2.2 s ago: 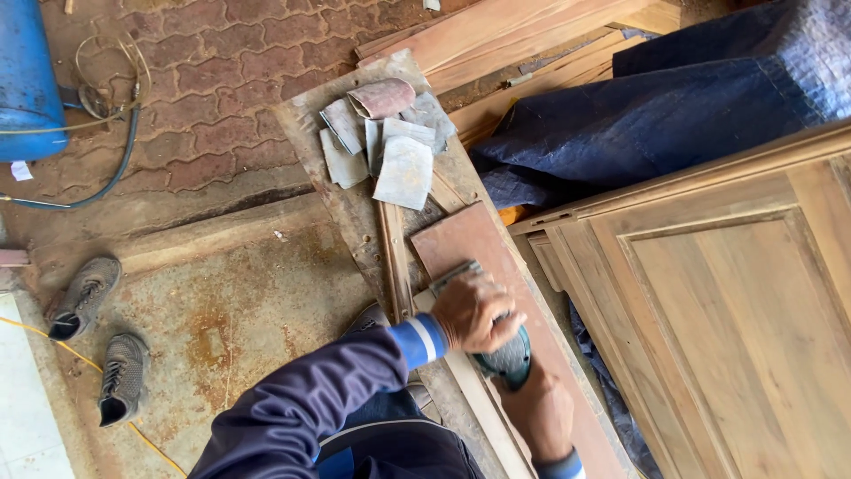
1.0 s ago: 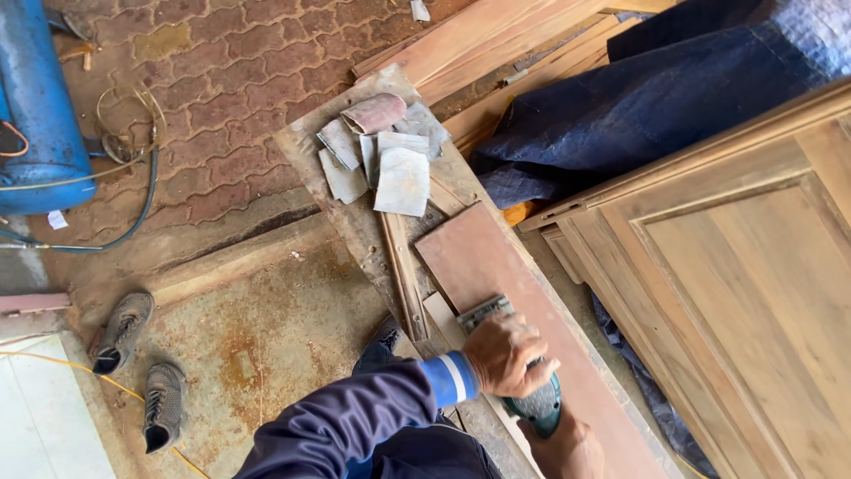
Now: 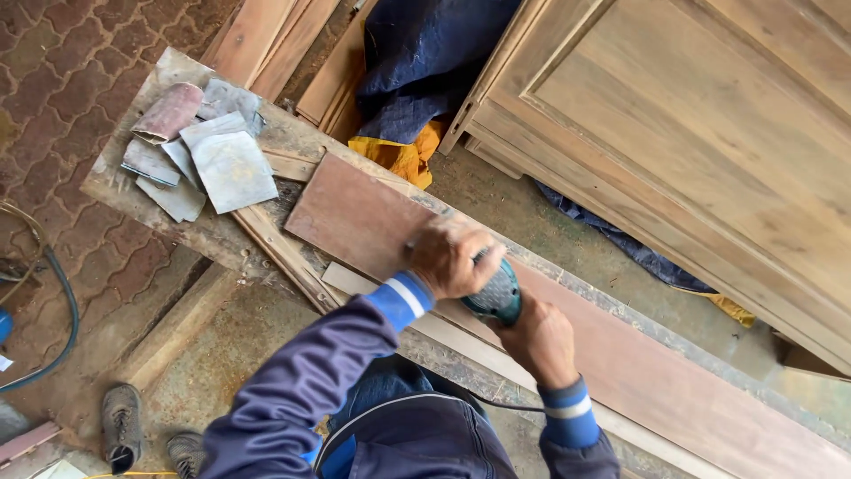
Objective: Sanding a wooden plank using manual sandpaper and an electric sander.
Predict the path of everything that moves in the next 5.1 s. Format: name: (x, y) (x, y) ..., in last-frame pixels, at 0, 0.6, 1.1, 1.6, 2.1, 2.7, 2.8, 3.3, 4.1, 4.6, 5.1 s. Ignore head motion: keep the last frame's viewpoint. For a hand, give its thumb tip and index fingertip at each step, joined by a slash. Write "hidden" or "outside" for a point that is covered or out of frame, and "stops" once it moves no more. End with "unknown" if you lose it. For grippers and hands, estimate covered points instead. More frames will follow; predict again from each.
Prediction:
teal electric sander: (479, 277) (643, 364) (621, 329) (471, 232) (342, 172) (482, 245) (518, 273) (682, 379) (596, 348) (431, 269) (362, 241)
left hand: (500, 246)/(486, 248) (713, 365)/(685, 350) (676, 311)/(647, 306) (479, 186)/(464, 198) (333, 123)/(332, 136) (500, 206)/(488, 214) (543, 234)/(529, 240) (754, 366)/(718, 353) (644, 330)/(616, 329) (438, 227)/(426, 234) (358, 193)/(348, 205)
right hand: (489, 319)/(512, 302) (652, 415)/(665, 408) (632, 372)/(648, 360) (491, 265)/(509, 242) (385, 207)/(391, 192) (495, 284)/(510, 263) (528, 306)/(541, 283) (688, 419)/(700, 415) (609, 382)/(629, 367) (452, 297)/(472, 275) (392, 273)/(409, 239)

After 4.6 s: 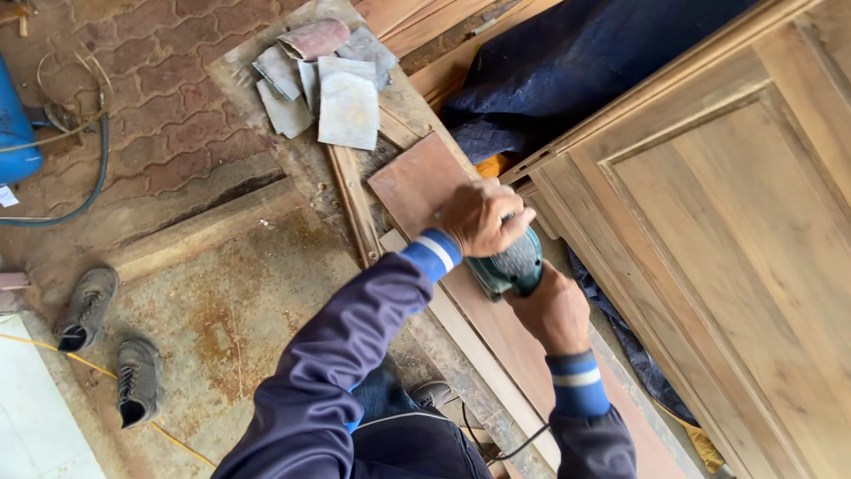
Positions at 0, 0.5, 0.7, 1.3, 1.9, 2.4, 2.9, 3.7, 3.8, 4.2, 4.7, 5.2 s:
teal electric sander: (500, 253) (449, 202) (484, 261) (600, 450) (538, 368) (422, 225) (429, 209) (646, 416) (659, 432) (655, 430) (570, 280) (469, 148)
left hand: (531, 212)/(512, 216) (474, 153)/(456, 162) (512, 219)/(495, 227) (663, 455)/(635, 444) (603, 374)/(565, 349) (464, 197)/(441, 194) (475, 173)/(456, 171) (736, 465)/(719, 438) outside/(730, 460) (737, 468)/(712, 434) (627, 257)/(596, 251) (497, 110)/(478, 120)
right hand: (505, 288)/(530, 276) (459, 245)/(486, 220) (488, 299)/(514, 279) outside (537, 412)/(564, 402) (431, 269)/(461, 249) (432, 246)/(469, 219) (630, 469)/(644, 478) outside outside (563, 319)/(589, 310) (486, 191)/(491, 184)

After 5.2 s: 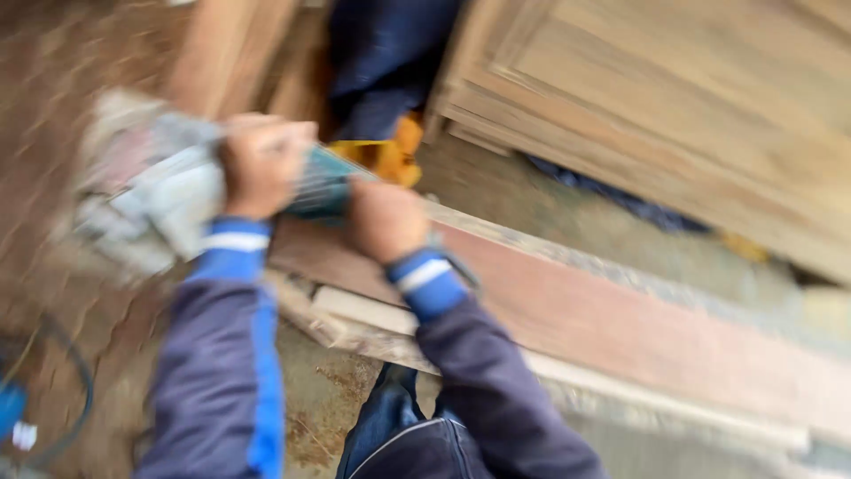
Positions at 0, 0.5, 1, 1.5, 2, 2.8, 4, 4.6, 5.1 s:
teal electric sander: (308, 180) (417, 235) (641, 333) (767, 376) (700, 325) (567, 307) (633, 380) (580, 349) (735, 366)
left hand: (307, 130)/(298, 147) (399, 192)/(397, 204) (678, 303)/(656, 312) (850, 372)/(812, 361) (764, 306)/(731, 307) (594, 266)/(568, 274) (682, 362)/(652, 363) (612, 319)/(586, 325) (801, 356)/(765, 345)
right hand: (354, 208)/(356, 197) (446, 266)/(447, 255) (644, 366)/(650, 342) (775, 417)/(786, 401) (718, 358)/(728, 336) (585, 329)/(598, 299) (648, 399)/(662, 373) (597, 373)/(608, 342) (745, 402)/(754, 393)

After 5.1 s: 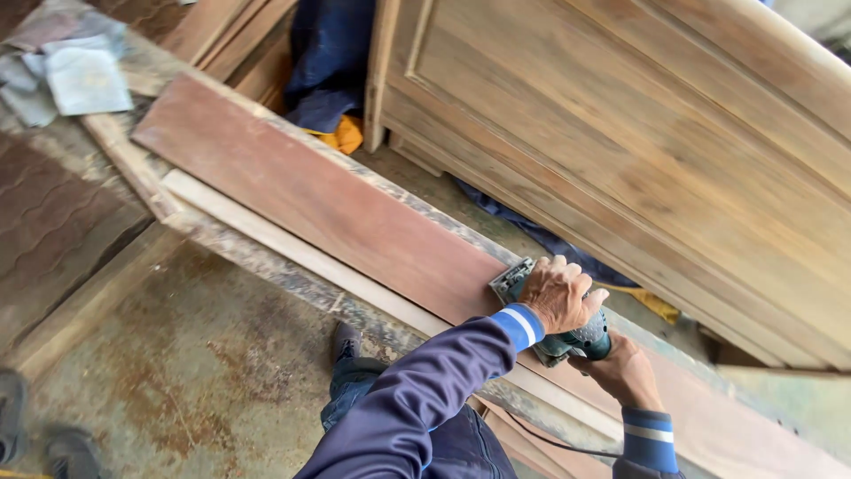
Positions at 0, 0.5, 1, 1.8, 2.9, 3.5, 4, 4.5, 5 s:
teal electric sander: (558, 317) (697, 388) (730, 394) (648, 341) (425, 211) (563, 315) (512, 294) (374, 234) (465, 307)
left hand: (604, 296)/(580, 290) (492, 301)/(487, 259) (549, 380)/(549, 329) (679, 359)/(670, 301) (440, 158)/(419, 172) (602, 290)/(567, 301) (541, 261)/(515, 264) (372, 189)/(361, 199) (481, 271)/(464, 284)
right hand: (570, 359)/(586, 356) (696, 433)/(711, 438) (729, 445)/(732, 440) (660, 385)/(673, 371) (446, 246)/(457, 222) (582, 363)/(599, 347) (533, 334)/(549, 319) (398, 266)/(409, 237) (495, 344)/(505, 321)

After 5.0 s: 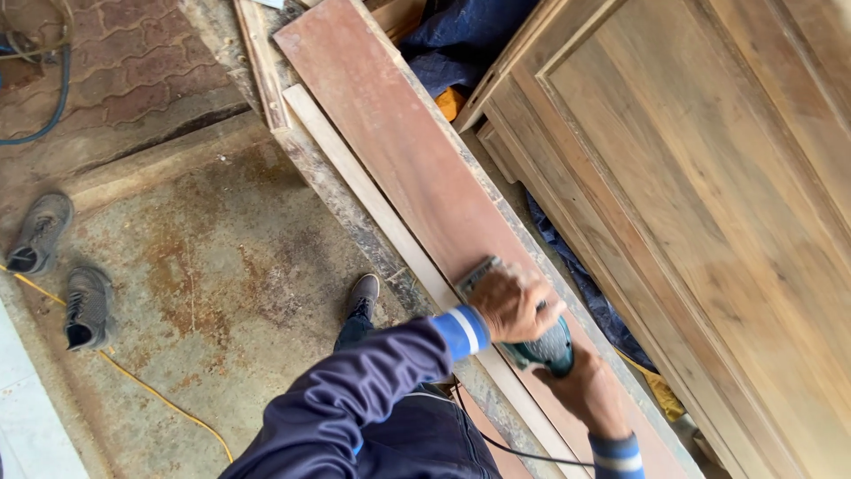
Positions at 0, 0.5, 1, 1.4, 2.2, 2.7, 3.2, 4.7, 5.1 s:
teal electric sander: (524, 327) (555, 378) (488, 259) (476, 260) (516, 352) (475, 281) (457, 246) hidden hidden
left hand: (564, 302)/(537, 306) (608, 369)/(574, 366) (511, 221)/(490, 226) (483, 222)/(459, 233) (541, 341)/(516, 335) (479, 250)/(455, 257) (458, 208)/(441, 211) (521, 370)/(515, 332) (398, 324)/(395, 317)
right hand: (536, 373)/(553, 354) (566, 426)/(587, 410) (487, 296)/(509, 281) (478, 298)/(493, 281) (514, 403)/(533, 383) (465, 323)/(486, 309) (444, 286)/(468, 265) unknown

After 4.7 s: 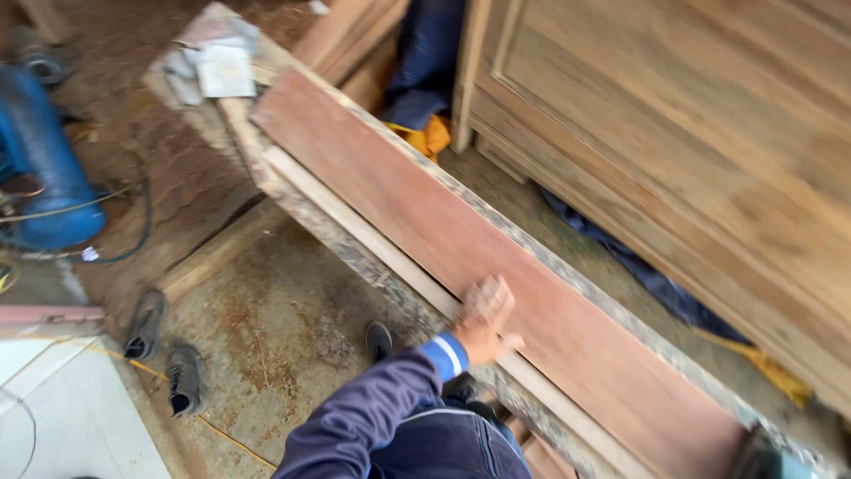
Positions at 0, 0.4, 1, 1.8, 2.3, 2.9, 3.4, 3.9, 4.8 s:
whitish sandpaper sheet: (226, 72) (226, 72) (226, 72) (235, 88) (209, 87) (251, 175) (378, 163) (454, 235) (526, 281)
gray sandpaper sheet: hidden (206, 53) (206, 53) (206, 53) (217, 52) (286, 178) (430, 313) (543, 326) (595, 400)
left hand: (519, 334)/(508, 299) (392, 310)/(392, 307) (191, 335)/(189, 324) (192, 235)/(190, 230) (205, 137)/(222, 137) (258, 178)/(278, 187) (368, 191)/(382, 172) (436, 267)/(467, 249) (497, 310)/(537, 298)

